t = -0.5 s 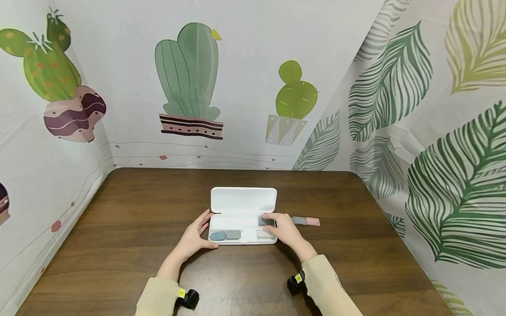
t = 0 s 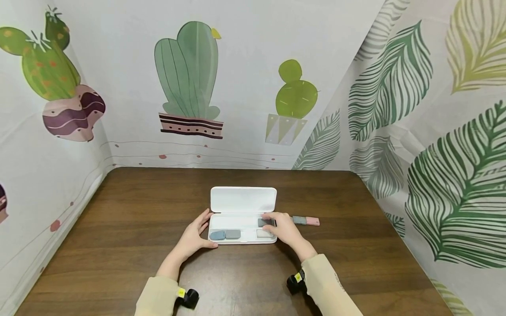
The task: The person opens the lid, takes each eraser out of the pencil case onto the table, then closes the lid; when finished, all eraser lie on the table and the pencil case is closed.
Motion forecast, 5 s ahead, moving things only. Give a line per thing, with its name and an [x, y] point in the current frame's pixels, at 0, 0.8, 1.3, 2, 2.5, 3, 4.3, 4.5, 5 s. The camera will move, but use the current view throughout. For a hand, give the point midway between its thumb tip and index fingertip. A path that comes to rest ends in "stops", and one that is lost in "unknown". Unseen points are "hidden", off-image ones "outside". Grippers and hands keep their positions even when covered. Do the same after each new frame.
gray rectangular eraser: [266, 222] [266, 223] [265, 224] [266, 224] [266, 224] [266, 224] [285, 228] stops
right hand: [263, 223] [262, 224] [262, 224] [263, 223] [262, 224] [262, 223] [283, 226] stops

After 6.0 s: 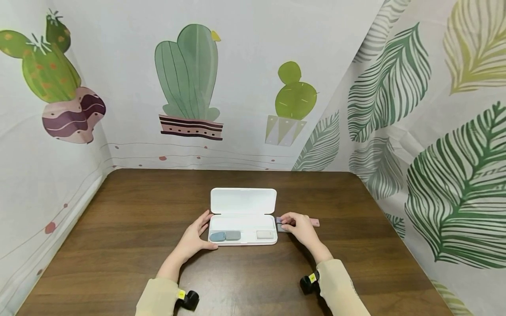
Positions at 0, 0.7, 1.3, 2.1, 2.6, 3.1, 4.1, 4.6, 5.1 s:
right hand: [282, 224] [254, 221] [221, 235] [215, 240] stops

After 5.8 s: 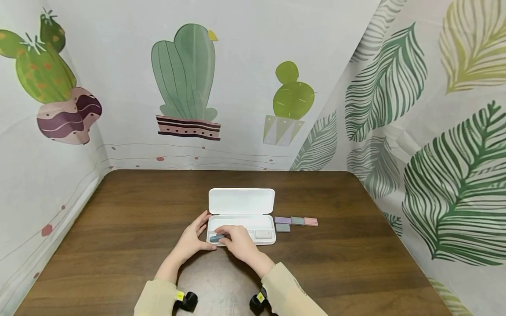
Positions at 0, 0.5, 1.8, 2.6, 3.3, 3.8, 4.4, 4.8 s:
blue eraser: [217, 238] [238, 230] [298, 230] stops
right hand: [217, 236] [239, 228] [302, 227] [301, 225] [301, 225] [295, 222] [253, 228] [235, 237]

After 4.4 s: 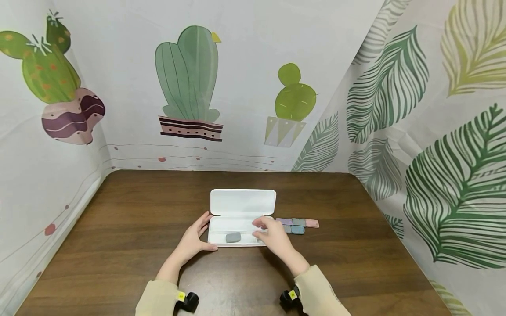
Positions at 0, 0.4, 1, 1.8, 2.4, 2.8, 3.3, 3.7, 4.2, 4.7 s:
right hand: [254, 229] [237, 238] [229, 243] [230, 243] [232, 240] [232, 240] stops

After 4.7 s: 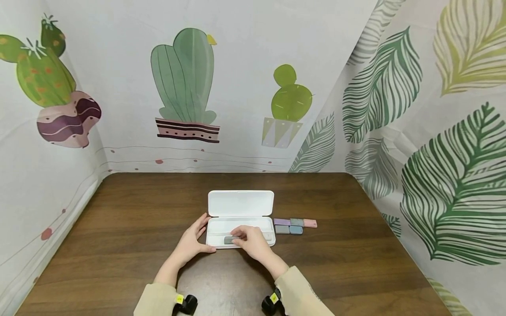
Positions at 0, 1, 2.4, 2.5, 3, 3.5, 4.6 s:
gray-green rounded eraser: [231, 240] [304, 226] [309, 231] [309, 231] [309, 231] hidden [309, 232]
right hand: [232, 238] [307, 224] [313, 229] [313, 229] [309, 227] [283, 228] [263, 240]

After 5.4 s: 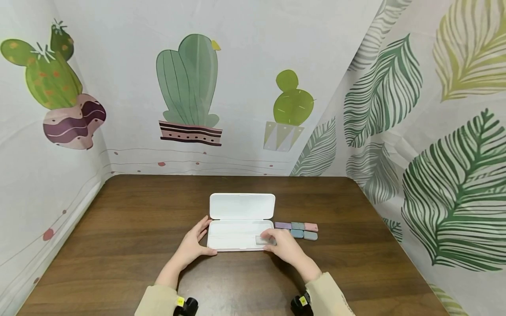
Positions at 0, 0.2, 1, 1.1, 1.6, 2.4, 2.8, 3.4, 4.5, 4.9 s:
white eraser: [264, 240] [264, 240] [264, 241] [264, 241] [264, 241] [264, 241] [264, 240] [277, 236] [284, 242] [285, 242]
right hand: [263, 244] [263, 244] [263, 244] [263, 244] [262, 244] [262, 246] [264, 244] [276, 235] [285, 240] [284, 240]

